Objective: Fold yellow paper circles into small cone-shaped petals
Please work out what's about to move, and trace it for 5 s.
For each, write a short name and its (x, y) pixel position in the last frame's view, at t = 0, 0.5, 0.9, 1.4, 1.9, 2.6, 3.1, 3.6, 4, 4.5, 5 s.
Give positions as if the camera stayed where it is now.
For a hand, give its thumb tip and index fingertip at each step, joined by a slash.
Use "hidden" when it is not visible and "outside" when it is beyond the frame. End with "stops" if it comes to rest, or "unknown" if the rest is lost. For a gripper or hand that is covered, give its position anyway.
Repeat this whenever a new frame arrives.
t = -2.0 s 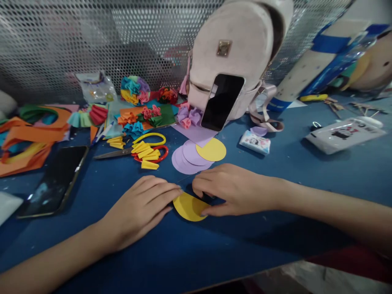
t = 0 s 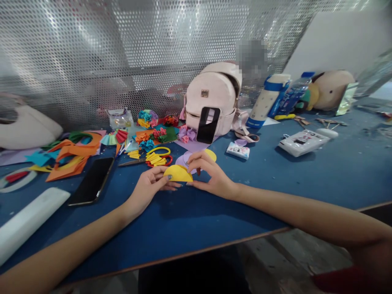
yellow paper circle: (178, 174) (181, 183) (184, 185) (181, 185) (178, 170) (181, 177) (179, 176) (180, 176) (184, 175) stops
left hand: (176, 176)/(175, 172) (174, 176)/(177, 171) (179, 191)/(180, 171) (176, 180)/(179, 175) (169, 172)/(171, 161) (178, 182)/(175, 179) (178, 184)/(175, 169) (176, 184)/(173, 162) (174, 180)/(172, 166) (177, 181)/(171, 161) (178, 177)/(173, 177)
right hand: (188, 182)/(187, 174) (192, 176)/(187, 182) (190, 177)/(184, 181) (188, 180)/(186, 185) (190, 174)/(189, 172) (190, 182)/(186, 183) (186, 188)/(182, 181) (189, 186)/(180, 181) (186, 179)/(187, 176) (185, 182)/(184, 176) (187, 184)/(189, 180)

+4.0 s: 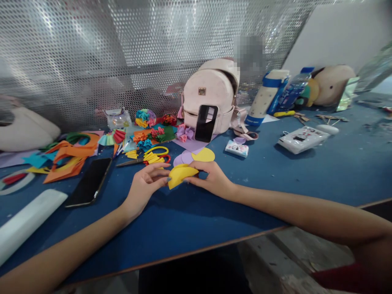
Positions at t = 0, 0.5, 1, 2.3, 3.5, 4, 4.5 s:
left hand: (171, 179)/(169, 166) (174, 180)/(168, 161) (174, 177)/(170, 177) (180, 185)/(176, 181) (182, 185)/(183, 180) (185, 186)/(189, 187) (185, 188)/(187, 185)
right hand: (183, 179)/(184, 176) (183, 182)/(181, 175) (184, 183)/(186, 180) (181, 188)/(181, 185) (184, 178)/(183, 179) (182, 182)/(182, 173) (183, 178)/(189, 182)

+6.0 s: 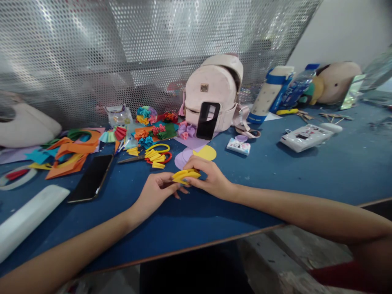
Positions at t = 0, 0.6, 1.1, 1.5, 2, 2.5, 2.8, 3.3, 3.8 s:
yellow paper circle: (186, 176) (186, 176) (187, 176) (186, 175) (187, 176) (186, 175) (186, 176) (183, 176) (177, 172)
left hand: (186, 185)/(187, 184) (186, 184)/(187, 184) (186, 183)/(185, 185) (185, 182)/(183, 185) (185, 181)/(186, 186) (182, 181)/(182, 184) (182, 182)/(182, 182) (179, 180)/(177, 179) (182, 182)/(181, 178)

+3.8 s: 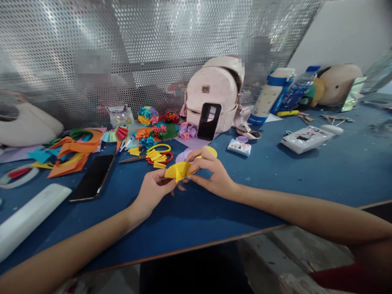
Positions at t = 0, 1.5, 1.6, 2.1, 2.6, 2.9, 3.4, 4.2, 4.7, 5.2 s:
yellow paper circle: (178, 171) (178, 177) (180, 179) (181, 178) (186, 182) (187, 184) (188, 186) (189, 185) stops
left hand: (183, 182)/(183, 178) (181, 189)/(181, 185) (182, 191)/(185, 186) (188, 188)/(190, 185) (189, 188)/(193, 196) (188, 188)/(192, 199) (184, 184)/(185, 192) (182, 184)/(181, 183) (182, 183)/(180, 184) (181, 183)/(180, 180)
right hand: (187, 174)/(190, 176) (185, 180)/(186, 178) (184, 180)/(186, 178) (185, 179)/(187, 176) (185, 184)/(182, 178) (186, 187)/(183, 181) (186, 184)/(190, 182) (186, 182)/(191, 183) (186, 181)/(190, 182) (185, 180)/(188, 176)

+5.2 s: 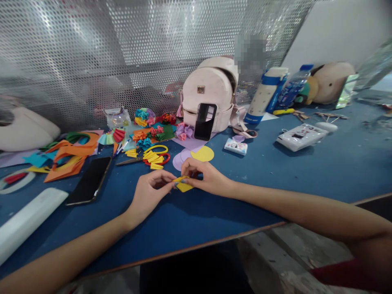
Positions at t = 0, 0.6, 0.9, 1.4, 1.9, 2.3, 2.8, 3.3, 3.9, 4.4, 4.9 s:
yellow paper circle: (183, 184) (183, 182) (183, 182) (180, 179) (185, 193) (180, 182) (177, 179) (179, 175) (178, 178) (181, 180) (184, 185)
left hand: (177, 184)/(176, 181) (180, 185)/(177, 191) (180, 184)/(177, 191) (175, 178)/(173, 186) (179, 187)/(175, 195) (173, 179)/(171, 187) (179, 179)/(177, 179) (180, 182)/(182, 177) (183, 187)/(182, 185) (178, 187)/(176, 197) (179, 187)/(178, 198)
right hand: (182, 181)/(184, 177) (179, 176)/(186, 180) (179, 174)/(187, 180) (180, 176)/(184, 178) (181, 181)/(194, 188) (182, 179)/(194, 184) (190, 178)/(177, 175) (183, 176)/(184, 179) (180, 178)/(185, 180) (179, 184)/(185, 182) (180, 186)/(186, 193)

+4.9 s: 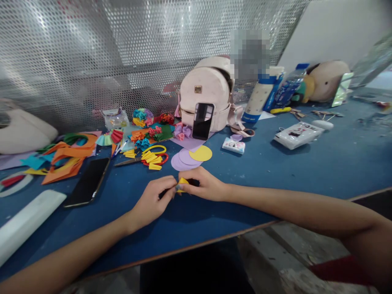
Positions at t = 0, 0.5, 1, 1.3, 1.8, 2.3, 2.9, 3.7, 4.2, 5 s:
yellow paper circle: (183, 185) (185, 192) (177, 179) (177, 175) (179, 180) (178, 188) (175, 191) (177, 183) (178, 180) (178, 186)
left hand: (178, 187)/(177, 198) (178, 190)/(177, 201) (172, 180)/(170, 193) (175, 180)/(173, 191) (179, 188)/(176, 196) (177, 192)/(172, 204) (169, 190)/(168, 189) (176, 182)/(177, 185) (175, 175)/(177, 180) (177, 179)/(176, 183)
right hand: (178, 186)/(184, 193) (179, 181)/(187, 196) (176, 188)/(182, 194) (179, 178)/(185, 190) (177, 183)/(185, 189) (182, 188)/(189, 194) (187, 169)/(187, 168) (194, 176)/(190, 181) (188, 172)/(185, 176) (186, 173)/(186, 178)

